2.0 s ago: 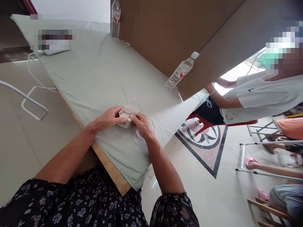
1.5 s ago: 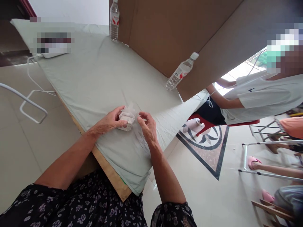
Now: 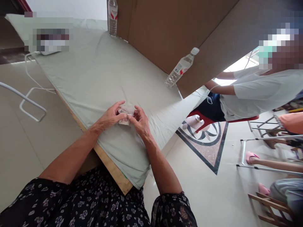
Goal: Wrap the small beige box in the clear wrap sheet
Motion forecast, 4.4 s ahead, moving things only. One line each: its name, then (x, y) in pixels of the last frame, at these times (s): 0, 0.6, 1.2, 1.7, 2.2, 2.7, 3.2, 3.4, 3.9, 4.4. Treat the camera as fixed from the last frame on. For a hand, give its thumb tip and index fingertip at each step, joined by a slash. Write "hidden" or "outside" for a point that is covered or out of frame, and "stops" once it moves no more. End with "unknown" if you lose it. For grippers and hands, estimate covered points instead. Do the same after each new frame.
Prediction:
left hand: (127, 114)/(125, 101) (126, 114)/(124, 102) (125, 109)/(125, 101) (123, 109)/(124, 101) (119, 108)/(119, 100) (122, 113)/(121, 101) (121, 113)/(121, 102) (121, 112)/(120, 102) (120, 114)/(119, 101) (120, 119)/(121, 101)
right hand: (127, 115)/(132, 105) (128, 115)/(131, 105) (127, 107)/(125, 109) (126, 123)/(122, 120) (124, 122)/(130, 102) (122, 121)/(126, 106) (124, 120)/(122, 113) (126, 120)/(129, 109) (124, 122)/(131, 105) (125, 122)/(128, 109)

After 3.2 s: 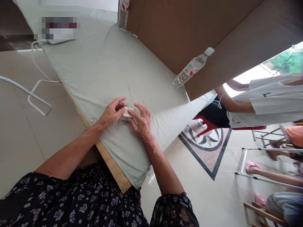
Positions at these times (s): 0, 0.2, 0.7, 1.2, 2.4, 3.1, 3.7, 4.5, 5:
small beige box: (128, 113) (128, 114) (128, 113) (128, 113) (130, 113) (123, 127) (125, 119) (134, 113) (136, 109)
clear wrap sheet: (128, 112) (128, 113) (128, 113) (128, 113) (131, 111) (129, 115) (133, 105) (139, 103) (140, 101)
left hand: (125, 110)/(126, 99) (125, 109)/(125, 99) (125, 111)/(124, 98) (123, 117)/(126, 98) (126, 120)/(131, 97) (126, 111)/(130, 104) (124, 107)/(126, 94) (122, 101)/(121, 103) (129, 103)/(136, 93)
right hand: (128, 118)/(126, 111) (130, 119)/(133, 107) (128, 120)/(136, 103) (129, 120)/(133, 107) (138, 92)/(136, 94) (147, 91)/(148, 95) (146, 105)/(145, 108) (150, 104)/(151, 97) (134, 107)/(140, 94)

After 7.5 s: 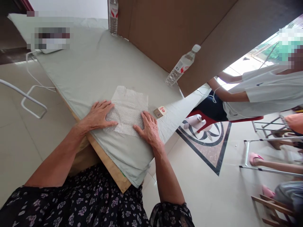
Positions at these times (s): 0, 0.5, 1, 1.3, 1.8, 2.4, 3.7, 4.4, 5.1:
small beige box: (160, 112) (160, 112) (160, 112) (161, 112) (129, 113) (128, 112) (129, 113) (129, 115) (129, 116)
clear wrap sheet: (128, 110) (128, 110) (128, 110) (128, 110) (128, 110) (128, 110) (131, 104) stops
left hand: (116, 121)/(115, 105) (121, 112)/(122, 103) (119, 125)/(122, 111) (119, 127)/(122, 109) (119, 128)/(122, 107) (118, 128)/(123, 107) (128, 110)/(124, 112) (129, 112)/(123, 114) (129, 112)/(125, 112)
right hand: (133, 125)/(139, 113) (133, 125)/(139, 113) (137, 123)/(140, 116) (158, 114)/(166, 107) (129, 117)/(129, 106) (128, 118)/(127, 106) (131, 110)/(131, 113) (131, 111)/(132, 114) (134, 115)/(131, 115)

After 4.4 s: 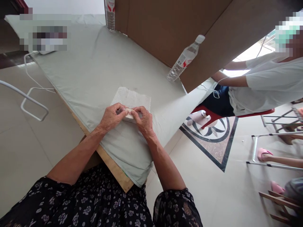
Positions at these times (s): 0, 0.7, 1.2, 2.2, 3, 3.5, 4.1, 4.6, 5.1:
small beige box: (130, 114) (130, 115) (124, 114) hidden hidden (134, 115) (135, 118) (133, 118) (132, 118)
clear wrap sheet: (132, 104) (132, 104) (131, 103) (136, 103) (138, 108) (140, 107) (139, 106) (136, 104) (136, 106)
left hand: (129, 111)/(124, 113) (129, 111)/(125, 111) (114, 110)/(115, 105) (126, 109)/(122, 109) unknown
right hand: (132, 110)/(133, 113) (134, 114)/(131, 114) (126, 115)/(125, 116) (126, 114)/(124, 101) (150, 120)/(153, 116) (140, 114)/(150, 104) (137, 110)/(145, 100) (134, 114)/(132, 101) (139, 113)/(139, 100)

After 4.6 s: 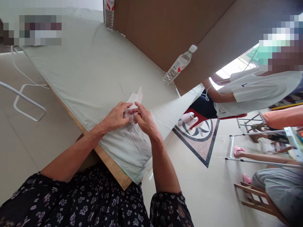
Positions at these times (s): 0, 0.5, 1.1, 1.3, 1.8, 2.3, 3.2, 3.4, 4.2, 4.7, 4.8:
small beige box: (132, 118) (131, 117) (131, 117) (130, 116) (130, 116) (127, 113) (127, 116) stops
clear wrap sheet: (135, 104) (134, 107) (134, 105) (135, 104) (133, 102) (131, 109) (130, 111) (130, 111) (127, 112) stops
left hand: (128, 117)/(132, 106) (130, 114)/(130, 108) (130, 115)/(133, 110) (130, 115)/(132, 110) (130, 115)/(132, 110) (129, 114)/(128, 104) (128, 119)/(130, 110) (129, 119)/(131, 106) (127, 114)/(127, 102) (126, 112)/(125, 101) (127, 112)/(125, 101)
right hand: (132, 114)/(131, 101) (137, 113)/(137, 100) (131, 102)/(134, 102) (132, 100)/(133, 101) (133, 97)/(135, 99) (132, 107)/(131, 107) (132, 108)/(130, 113) (134, 109)/(131, 111) (128, 114)/(130, 105) (128, 105)/(128, 104) (128, 105)/(127, 104)

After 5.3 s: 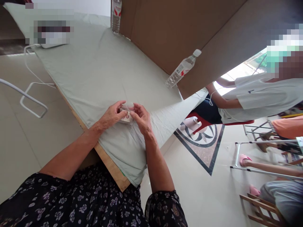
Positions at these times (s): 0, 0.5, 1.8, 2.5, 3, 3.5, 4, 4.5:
left hand: (128, 112)/(126, 102) (129, 110)/(127, 101) (121, 104)/(121, 97) (118, 104)/(121, 100) (116, 103)/(117, 96) (125, 112)/(123, 99) (120, 110)/(119, 95) (122, 112)/(122, 96)
right hand: (130, 110)/(131, 104) (125, 106)/(127, 104) (127, 109)/(124, 109) (120, 121)/(127, 102) (125, 121)/(133, 103) (124, 120)/(132, 104) (130, 120)/(138, 104) (127, 119)/(134, 106)

